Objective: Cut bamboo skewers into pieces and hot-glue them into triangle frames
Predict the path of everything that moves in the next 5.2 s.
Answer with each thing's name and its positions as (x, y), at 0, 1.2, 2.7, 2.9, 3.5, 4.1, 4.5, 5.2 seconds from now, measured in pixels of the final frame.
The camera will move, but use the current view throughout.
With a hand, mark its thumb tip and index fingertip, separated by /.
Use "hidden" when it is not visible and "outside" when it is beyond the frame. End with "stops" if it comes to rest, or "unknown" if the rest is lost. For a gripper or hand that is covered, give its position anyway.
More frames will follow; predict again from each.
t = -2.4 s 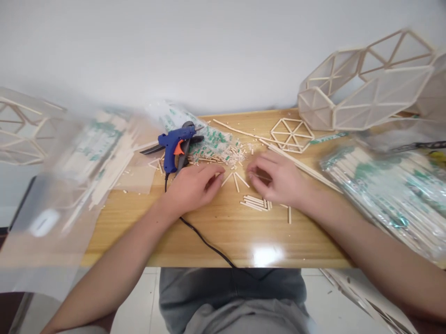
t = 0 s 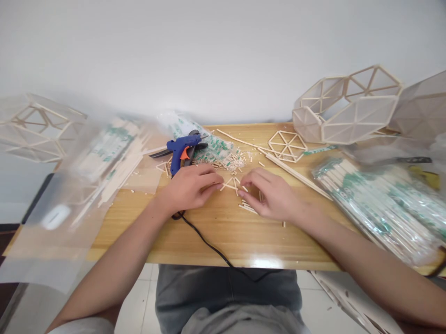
short bamboo stick: (231, 187) (225, 199) (222, 200) stops
left hand: (220, 185)/(222, 186) (219, 192)/(217, 193) (225, 208)/(211, 191) (222, 207)/(213, 194) (220, 208)/(215, 194) (217, 211)/(214, 195) (219, 211)/(213, 195) (222, 204)/(209, 195)
right hand: (241, 192)/(242, 189) (250, 206)/(256, 209) (239, 213)/(247, 215) (240, 213)/(246, 215) (240, 212)/(244, 215) (240, 211)/(244, 214) (241, 210)/(247, 215) (257, 201)/(268, 207)

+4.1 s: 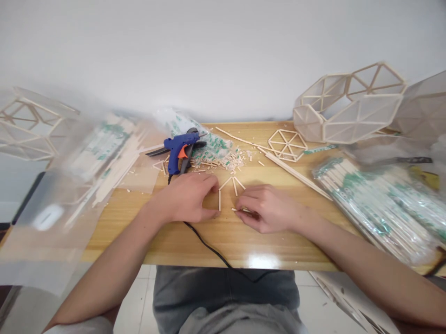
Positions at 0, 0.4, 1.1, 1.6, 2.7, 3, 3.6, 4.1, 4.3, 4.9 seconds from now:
short bamboo stick: hidden hidden (251, 195) (250, 205) (247, 207) (247, 203) stops
left hand: (216, 211)/(213, 195) (217, 211)/(212, 195) (221, 204)/(208, 195) (221, 203)/(207, 196) (222, 201)/(209, 197) (221, 200)/(209, 197) (221, 201)/(207, 197) stops
right hand: (239, 212)/(243, 215) (240, 210)/(246, 215) (256, 201)/(268, 207) (259, 206)/(252, 208) (256, 204)/(251, 210) (257, 196)/(254, 197) (248, 213)/(261, 207) (252, 207)/(260, 201) (259, 209)/(256, 199) (267, 216)/(257, 203)

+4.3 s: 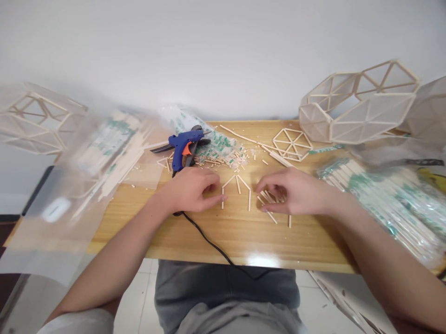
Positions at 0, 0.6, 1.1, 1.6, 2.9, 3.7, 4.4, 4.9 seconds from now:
short bamboo stick: (249, 200) (249, 200) (249, 200) (249, 200) hidden (252, 189) (251, 184) (258, 178)
short bamboo stick: hidden hidden hidden (263, 203) (236, 212) (236, 208) stops
short bamboo stick: (272, 217) (272, 217) (267, 217) (259, 230) stops
left hand: (224, 198)/(209, 194) (223, 201)/(210, 196) (221, 196)/(210, 194) (222, 192)/(209, 192) (227, 205)/(225, 202) (224, 209)/(223, 211) (222, 209)/(225, 210) (210, 195)/(220, 190)
right hand: (262, 207)/(259, 197) (270, 215)/(260, 202) (271, 214)/(261, 210) (268, 209)/(272, 207) (244, 213)/(245, 208) (259, 206)/(268, 210) (257, 196)/(263, 198) (271, 189)/(265, 188)

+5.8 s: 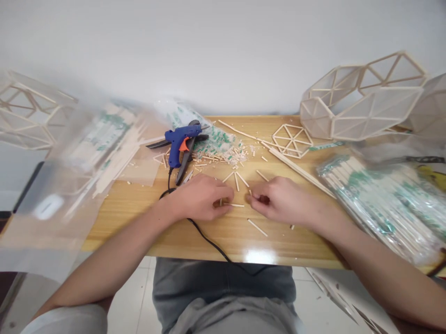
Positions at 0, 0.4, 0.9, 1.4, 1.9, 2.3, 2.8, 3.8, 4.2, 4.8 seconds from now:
short bamboo stick: (257, 227) (257, 227) (257, 227) (257, 227) (257, 227) (257, 227) (257, 227) (263, 226) (266, 225) (270, 227)
left hand: (229, 206)/(226, 204) (227, 204)/(226, 206) (228, 206)/(226, 207) (224, 204)/(225, 205) (214, 198)/(220, 200) (218, 199)/(224, 201) (218, 200)/(223, 203) (227, 195)/(238, 191) (228, 197)/(238, 193) (220, 181)/(217, 179)
right hand: (254, 198)/(264, 208) (260, 206)/(254, 211) (255, 201)/(251, 206) (255, 200)/(249, 203) (255, 201)/(252, 206) (256, 202)/(251, 205) (255, 201)/(252, 205) (266, 234)/(257, 244) (263, 231)/(261, 235) (266, 218)/(269, 215)

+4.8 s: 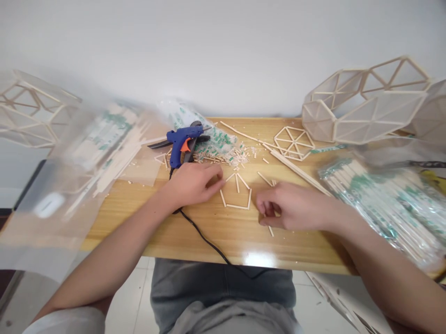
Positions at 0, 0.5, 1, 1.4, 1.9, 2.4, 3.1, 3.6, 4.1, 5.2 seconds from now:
short bamboo stick: (229, 178) (230, 178) (239, 179) (240, 170) (244, 166) (244, 165) (240, 168) (240, 169) (236, 171) (243, 170)
short bamboo stick: (237, 184) (237, 184) (240, 188) (239, 181) (239, 175) (239, 173) (237, 173) (233, 176) (228, 176) (233, 179)
short bamboo stick: (243, 182) (243, 182) (247, 191) (243, 186) (243, 188) (243, 183) (249, 178) (247, 180) (245, 181) (242, 184)
left hand: (221, 182)/(218, 180) (222, 180)/(220, 180) (231, 179)/(228, 180) (236, 188)/(225, 186) (227, 179)/(227, 177) (226, 178)/(226, 176) (225, 173)/(223, 170) (221, 171)/(215, 174) (217, 168)/(207, 179) (223, 174)/(217, 180)
right hand: (267, 220)/(270, 218) (254, 179)/(256, 181) (245, 186)/(246, 182) (248, 179)/(248, 175) (246, 184)/(248, 173) (248, 183)/(247, 170) (248, 181)/(248, 169) (248, 183)/(248, 173) (247, 183)/(248, 175) (243, 187)/(244, 185)

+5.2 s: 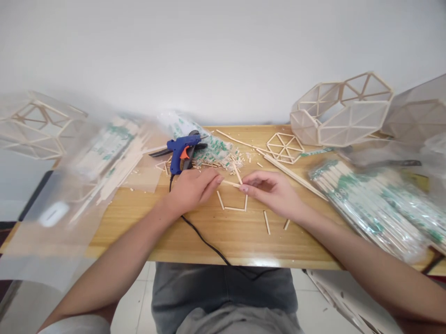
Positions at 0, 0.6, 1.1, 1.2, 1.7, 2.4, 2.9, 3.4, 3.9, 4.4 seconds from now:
short bamboo stick: (238, 173) (245, 178) (254, 175) (255, 174) (256, 178) hidden hidden hidden hidden hidden
short bamboo stick: (229, 183) (230, 185) (231, 183) (231, 183) (226, 173) (228, 183) (233, 186) (232, 186) (228, 176) (226, 179)
left hand: (220, 178)/(215, 184) (228, 186)/(222, 187) (227, 183)/(221, 186) (227, 184)/(220, 187) (218, 176)/(216, 177) (228, 187)/(226, 182) (231, 191)/(225, 192) (228, 190)/(225, 191) (222, 184)/(213, 190) (221, 184)/(212, 189)
right hand: (238, 189)/(240, 188) (238, 187)/(243, 190) (241, 183)/(245, 188) (242, 183)/(246, 188) (241, 182)/(239, 181) (242, 186)/(240, 185) (244, 186)/(239, 185) (246, 186)/(243, 187) (252, 206)/(256, 213) (242, 186)/(241, 185)

